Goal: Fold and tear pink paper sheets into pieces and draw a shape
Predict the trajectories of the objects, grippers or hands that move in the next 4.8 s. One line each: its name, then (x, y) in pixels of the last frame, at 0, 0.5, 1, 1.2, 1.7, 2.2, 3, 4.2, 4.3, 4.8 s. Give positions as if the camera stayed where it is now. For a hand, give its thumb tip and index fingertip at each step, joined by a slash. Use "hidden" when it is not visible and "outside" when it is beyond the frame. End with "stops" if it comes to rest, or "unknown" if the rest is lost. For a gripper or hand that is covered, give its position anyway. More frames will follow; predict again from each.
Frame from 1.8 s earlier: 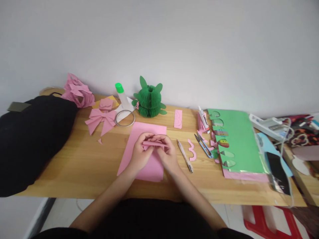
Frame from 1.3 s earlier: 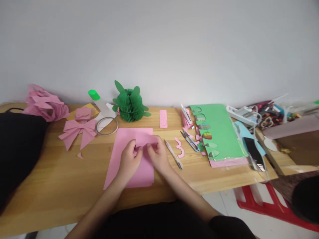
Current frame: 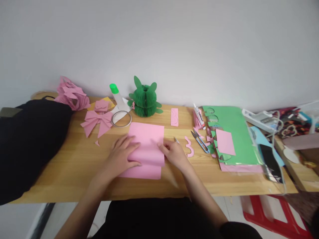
pink paper sheet: (144, 147) (149, 148) (155, 167) (160, 162) (158, 164) (175, 136) (171, 159) hidden (176, 186) hidden
left hand: (140, 165)/(140, 145) (123, 128)/(132, 131) (155, 150)/(156, 136) (153, 145)/(151, 127) (145, 134)/(155, 130) unknown
right hand: (157, 145)/(162, 154) (169, 138)/(168, 140) (176, 135)/(173, 130) (185, 151)/(184, 122) (178, 148)/(167, 145) (180, 142)/(174, 143) (195, 123)/(193, 125) (207, 128)/(203, 139) (208, 128)/(203, 142) (207, 137)/(208, 143)

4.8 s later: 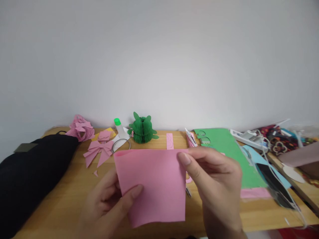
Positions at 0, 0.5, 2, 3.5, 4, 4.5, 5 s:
pink paper sheet: (153, 186) (158, 183) (161, 161) (163, 217) (160, 214) (163, 217) (163, 217)
left hand: (143, 182)/(138, 165) (145, 166)/(143, 156) (157, 155)/(153, 152) (161, 219)/(164, 205) (160, 219)/(165, 205) (161, 219)/(165, 206) (161, 221)/(163, 206)
right hand: (178, 155)/(177, 159) (180, 153)/(178, 155) (184, 146)/(184, 149) outside (168, 212)/(164, 197) (171, 215)/(172, 197) (173, 214)/(178, 196)

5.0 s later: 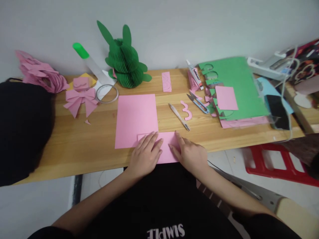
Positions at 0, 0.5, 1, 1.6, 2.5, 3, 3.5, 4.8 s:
pink paper sheet: (163, 147) (158, 148) (158, 143) (146, 112) (150, 100) (149, 102) (151, 114) (141, 116)
left hand: (161, 150)/(162, 140) (148, 151)/(148, 141) (155, 128)/(157, 133) (125, 98)/(131, 108) (117, 92)/(128, 104) unknown
right hand: (172, 145)/(176, 133) (168, 142)/(168, 130) (162, 130)/(159, 132) (170, 107)/(165, 112) (193, 96)/(187, 104) (171, 94)/(169, 103) (176, 111)/(167, 115) (162, 104)/(164, 110)

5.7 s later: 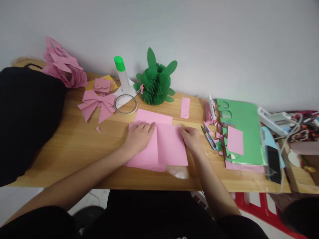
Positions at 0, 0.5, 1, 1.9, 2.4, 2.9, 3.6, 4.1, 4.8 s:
pink paper sheet: (159, 144) (158, 146) (158, 145) (159, 144) (161, 144) (166, 145) (176, 145) (176, 147) (219, 163)
right hand: (179, 128)/(184, 137) (179, 132)/(182, 140) (177, 136)/(182, 145) (179, 143)/(183, 152) (181, 145)/(185, 154) (179, 152)/(184, 158) (187, 155)/(186, 158) (200, 155)/(196, 157) outside/(241, 127)

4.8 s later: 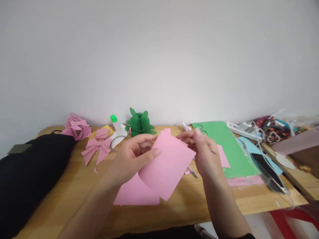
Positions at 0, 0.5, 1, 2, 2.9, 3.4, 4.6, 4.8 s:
pink paper sheet: (167, 164) (164, 153) (165, 162) (163, 157) (163, 158) (163, 157) (163, 160) (161, 163)
right hand: (193, 131)/(178, 141) (174, 138)/(171, 140) (176, 138)/(175, 140) (179, 137)/(176, 139) (177, 138)/(176, 141) (179, 137)/(177, 140) (177, 137)/(176, 143) (173, 139)/(171, 145)

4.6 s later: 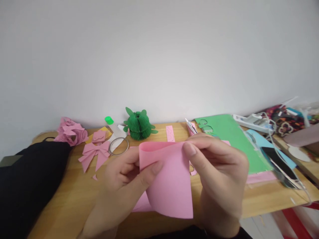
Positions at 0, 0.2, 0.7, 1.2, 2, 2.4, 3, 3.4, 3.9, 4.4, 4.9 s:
pink paper sheet: (167, 179) (165, 184) (169, 180) (168, 181) (177, 221) (185, 213) (184, 213) (185, 214) (185, 215) (185, 214) (179, 215)
left hand: (163, 161)/(164, 151) (162, 157)/(160, 149) (150, 149)/(146, 150) (155, 153)/(150, 146) (180, 212)/(172, 208) outside/(195, 222) (184, 234)/(185, 209) (185, 236)/(185, 210) (187, 236)/(186, 208) (186, 235)/(186, 209) (172, 234)/(171, 210)
right hand: (184, 146)/(183, 154) (178, 148)/(177, 157) (185, 147)/(183, 153) (183, 146)/(181, 153) (197, 229)/(196, 238) (201, 234)/outside (201, 229)/outside (201, 229)/(199, 238) (194, 219)/(186, 200) (195, 220)/(191, 198) (195, 220)/(192, 198)

